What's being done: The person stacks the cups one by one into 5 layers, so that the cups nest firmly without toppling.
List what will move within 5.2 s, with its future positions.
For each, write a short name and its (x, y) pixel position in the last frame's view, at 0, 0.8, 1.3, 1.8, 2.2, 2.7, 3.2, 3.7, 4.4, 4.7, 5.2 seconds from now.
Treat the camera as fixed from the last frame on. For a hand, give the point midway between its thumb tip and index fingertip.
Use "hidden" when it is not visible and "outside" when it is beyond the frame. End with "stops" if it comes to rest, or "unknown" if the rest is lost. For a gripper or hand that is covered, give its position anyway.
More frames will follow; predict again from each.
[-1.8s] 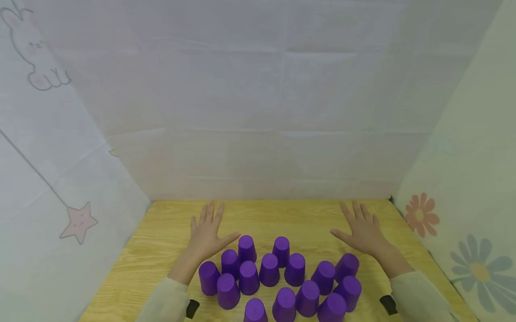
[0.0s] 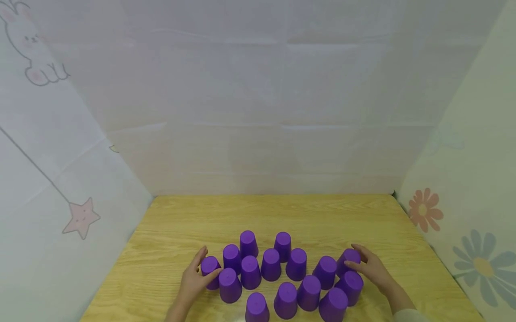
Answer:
purple plastic cup: (348, 261) (350, 259) (350, 254) (344, 235) (328, 223) (314, 215) (304, 213) (302, 216) (296, 221) stops
right hand: (342, 253) (343, 255) (344, 249) (338, 229) (321, 218) (306, 211) (298, 208) (295, 211) (289, 215) stops

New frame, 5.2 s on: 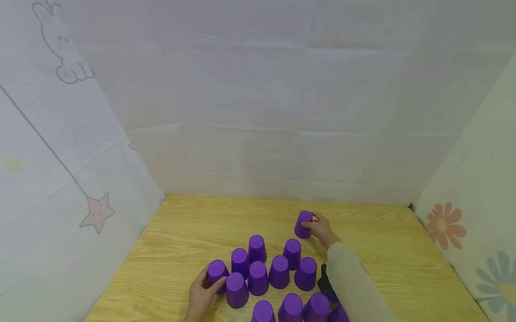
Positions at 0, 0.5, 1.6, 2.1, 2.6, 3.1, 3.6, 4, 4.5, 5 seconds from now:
purple plastic cup: (218, 276) (218, 276) (211, 257) (214, 244) (225, 228) (239, 219) (252, 216) (259, 213) (263, 208) (271, 205)
left hand: (215, 270) (215, 268) (205, 250) (209, 235) (221, 222) (235, 213) (250, 208) (257, 205) (260, 201) (267, 199)
right hand: (300, 218) (303, 212) (312, 210) (317, 219) (322, 229) (327, 242) (340, 254) (348, 264) (350, 271) (352, 278)

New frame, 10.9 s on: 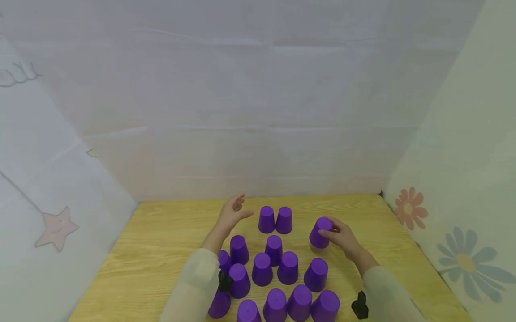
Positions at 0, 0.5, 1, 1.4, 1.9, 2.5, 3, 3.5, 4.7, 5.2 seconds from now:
purple plastic cup: (321, 233) (314, 226) (309, 221) (307, 220) (304, 221) stops
purple plastic cup: (220, 305) (220, 305) (220, 305) (220, 305) (220, 305) (220, 300) (219, 300) (220, 301) (222, 287) (224, 281)
left hand: (242, 203) (230, 218) (214, 240) (206, 260) (207, 281) (214, 288) (213, 290) (214, 293) (214, 276) (216, 269)
right hand: (314, 224) (306, 218) (301, 214) (299, 213) (298, 214) (296, 216) (297, 215) (299, 215) (307, 220) (311, 227)

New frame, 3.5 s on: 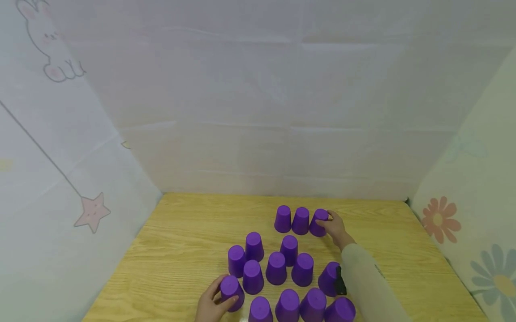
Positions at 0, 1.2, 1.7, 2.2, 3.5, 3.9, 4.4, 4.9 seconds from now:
purple plastic cup: (232, 292) (234, 279) (236, 273) (237, 258) (254, 212) (258, 210) (261, 211) (262, 214)
left hand: (227, 286) (228, 269) (231, 262) (233, 248) (250, 204) (255, 202) (257, 203) (257, 208)
right hand: (316, 216) (324, 223) (328, 229) (330, 241) (338, 262) (347, 267) (355, 281) (350, 292)

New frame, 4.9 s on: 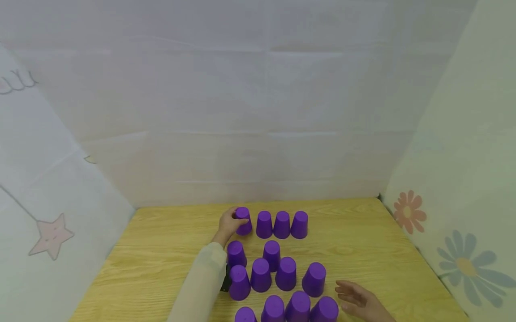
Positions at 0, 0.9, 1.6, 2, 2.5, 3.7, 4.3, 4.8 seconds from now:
purple plastic cup: (324, 310) (324, 310) (324, 310) (323, 310) (327, 306) (338, 279) (339, 257) (334, 243)
left hand: (237, 215) (240, 217) (240, 218) (241, 218) (241, 219) (229, 210) (231, 226) (235, 249)
right hand: (333, 291) (320, 303) (316, 307) (316, 305) (323, 299) (335, 268) (338, 248) (332, 236)

